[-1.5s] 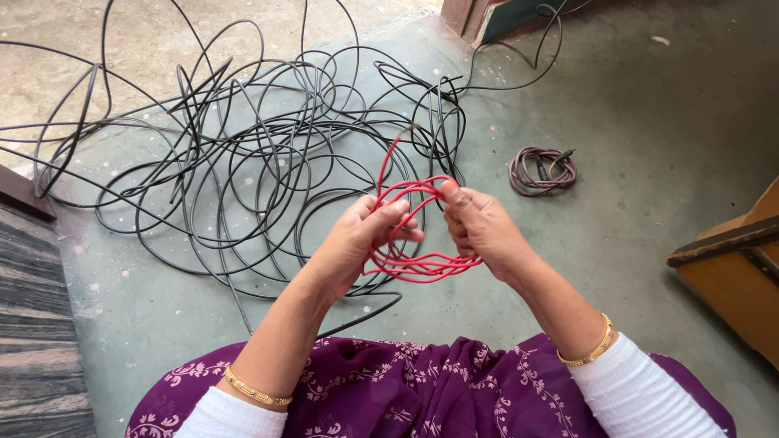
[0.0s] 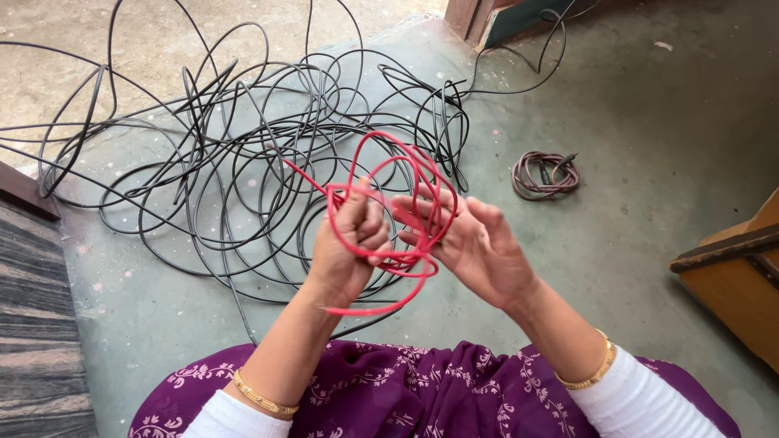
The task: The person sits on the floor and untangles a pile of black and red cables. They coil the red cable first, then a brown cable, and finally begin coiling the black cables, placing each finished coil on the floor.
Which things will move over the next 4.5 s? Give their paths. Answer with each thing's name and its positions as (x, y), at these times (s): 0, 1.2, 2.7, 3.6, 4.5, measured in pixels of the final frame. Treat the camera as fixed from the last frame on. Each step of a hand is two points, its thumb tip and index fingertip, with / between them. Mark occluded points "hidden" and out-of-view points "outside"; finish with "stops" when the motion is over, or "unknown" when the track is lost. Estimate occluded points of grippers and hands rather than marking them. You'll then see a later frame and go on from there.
red cable: (392, 219) (398, 225) (412, 247) (532, 181) (549, 171)
left hand: (354, 181)/(360, 213) (395, 221)/(398, 225) (419, 219)/(391, 197) (510, 182)/(486, 153) (372, 247)/(382, 226)
right hand: (479, 201)/(414, 190) (408, 256)/(430, 180) (440, 219)/(416, 208) (534, 160)/(530, 164) (587, 161)/(608, 172)

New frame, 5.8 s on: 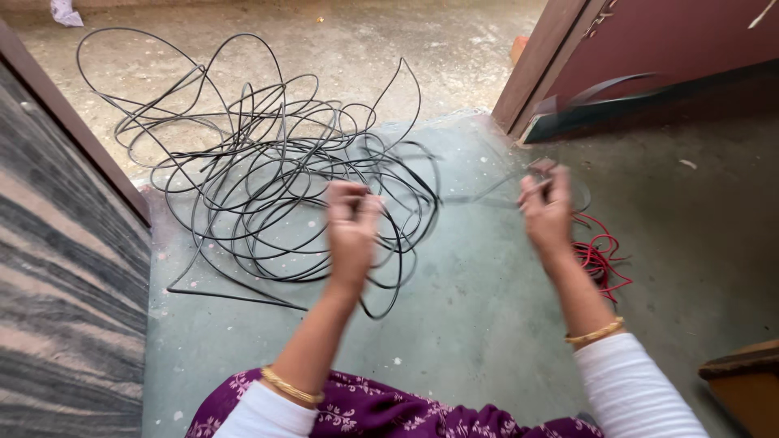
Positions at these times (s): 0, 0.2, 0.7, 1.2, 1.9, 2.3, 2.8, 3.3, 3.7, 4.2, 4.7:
tangled black cables: (290, 180) (291, 179) (278, 196) (281, 190) (308, 195) (309, 199) (298, 190) (310, 194) (319, 193) (323, 194) (314, 197)
left hand: (377, 198)/(368, 198) (307, 200)/(303, 205) (310, 242)/(311, 261) (407, 290)/(387, 279) (278, 232)/(268, 248) (388, 251)/(382, 261) (405, 273)/(415, 279) (401, 279)/(406, 302) (355, 230)/(357, 246) (403, 261)/(384, 286) (389, 243)/(386, 257)
right hand: (519, 179)/(531, 169) (533, 193)/(570, 159) (397, 304)/(387, 278) (387, 312)/(391, 303) (651, 248)/(610, 261) (489, 299)/(483, 295) (458, 314)/(458, 294) (466, 282)/(448, 278) (505, 258)/(495, 260) (531, 250)/(526, 234) (681, 210)/(677, 218)

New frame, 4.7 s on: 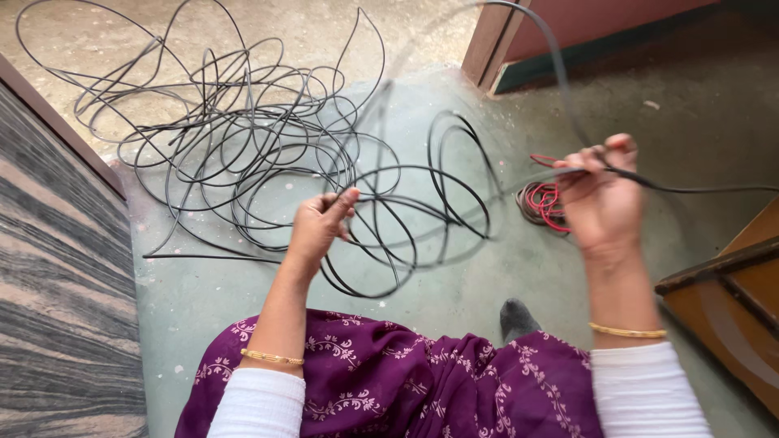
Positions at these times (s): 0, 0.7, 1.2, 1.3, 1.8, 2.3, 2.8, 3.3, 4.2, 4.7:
tangled black cables: (278, 156) (266, 161) (264, 157) (241, 153) (260, 157) (263, 160) (272, 158) (260, 157) (286, 155) (278, 146)
left hand: (355, 196)/(354, 210) (285, 205)/(269, 204) (201, 211)/(202, 218) (235, 183)/(217, 182) (286, 177)/(277, 175) (285, 175)/(286, 180) (290, 177)/(292, 182) (172, 182)/(187, 188) (459, 277)/(444, 245) (228, 153)/(227, 148)

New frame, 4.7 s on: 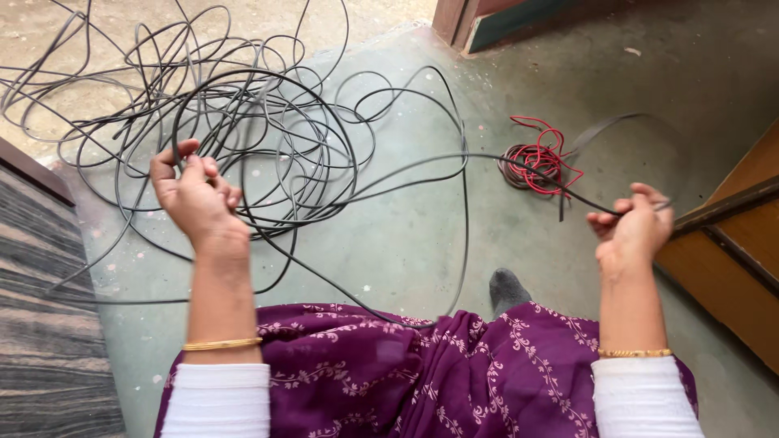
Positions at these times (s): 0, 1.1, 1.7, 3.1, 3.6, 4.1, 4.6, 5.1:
tangled black cables: (243, 140) (236, 144) (237, 149) (248, 158) (248, 157) (247, 154) (246, 145) (252, 151)
left hand: (189, 153)/(187, 147) (419, 199)/(374, 145) (384, 233)/(372, 190) (314, 260)/(313, 248) (381, 225)/(360, 231) (383, 252)/(367, 248) (301, 198)/(279, 205) (420, 230)/(400, 205)
right hand: (630, 193)/(626, 189) (463, 222)/(457, 206) (505, 233)/(502, 233) (429, 252)/(431, 245) (393, 266)/(392, 241) (485, 193)/(479, 201) (613, 180)/(587, 185) (435, 295)/(415, 277)

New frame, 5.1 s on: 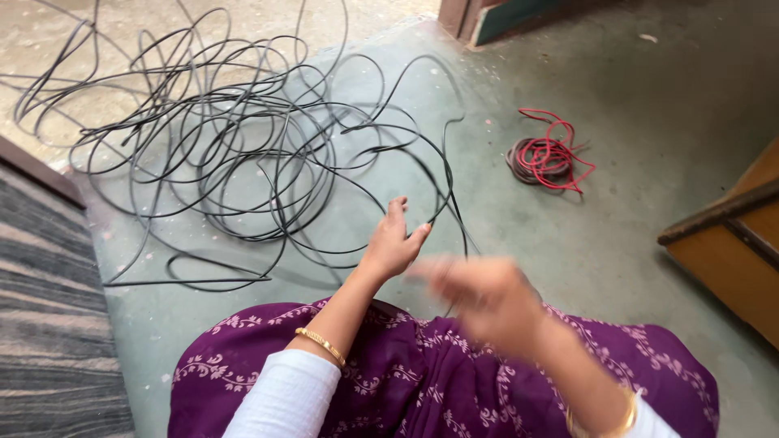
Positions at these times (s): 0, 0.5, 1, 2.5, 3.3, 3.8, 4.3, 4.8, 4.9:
tangled black cables: (250, 146) (232, 150) (224, 143) (217, 147) (217, 157) (217, 152) (223, 151) (231, 145) (231, 144)
left hand: (424, 222)/(403, 198) (427, 211)/(402, 220) (458, 289)/(447, 282) (37, 185)/outside (398, 218)/(377, 175) (337, 179)/(336, 180) (389, 197)/(344, 164) (345, 206)/(297, 162) (331, 210)/(303, 167)
right hand: (438, 290)/(417, 272) (416, 256)/(406, 241) (469, 208)/(471, 194) (503, 204)/(498, 190) (483, 226)/(455, 202) (489, 205)/(472, 245) (582, 161)/(568, 176) (639, 165)/(616, 182) (635, 167)/(611, 182)

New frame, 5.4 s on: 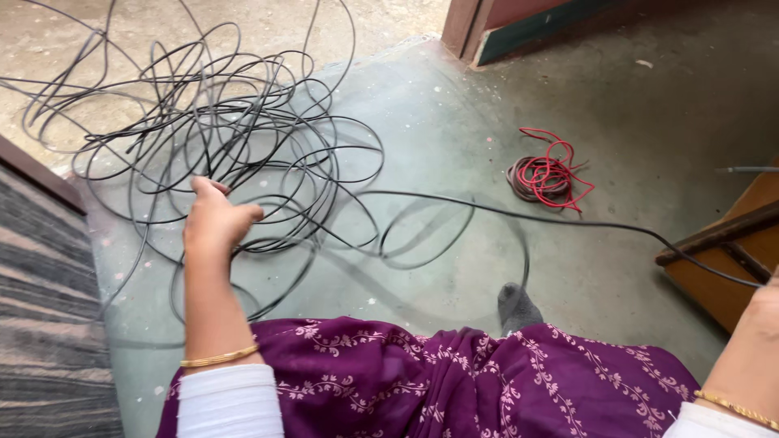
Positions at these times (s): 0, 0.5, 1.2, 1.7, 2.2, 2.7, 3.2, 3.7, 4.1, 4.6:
tangled black cables: (225, 146) (225, 120) (257, 103) (283, 93) (263, 96) (262, 93) (260, 101) (265, 111) (267, 101) (263, 108)
left hand: (264, 212)/(224, 184) (140, 124)/(128, 111) (312, 199)/(287, 172) (374, 159)/(366, 153) (374, 225)/(378, 244) (218, 145)/(257, 132) (23, 185)/(31, 199) (331, 219)/(331, 215) (363, 192)/(334, 154) (382, 215)/(383, 214)
right hand: outside/(753, 228) (672, 193)/(660, 209) (482, 215)/(468, 222) (432, 243)/(427, 226) (498, 198)/(502, 200) (384, 273)/(398, 267) (490, 204)/(503, 217) (483, 208)/(468, 230) (459, 221)/(461, 235) (448, 234)/(466, 228)

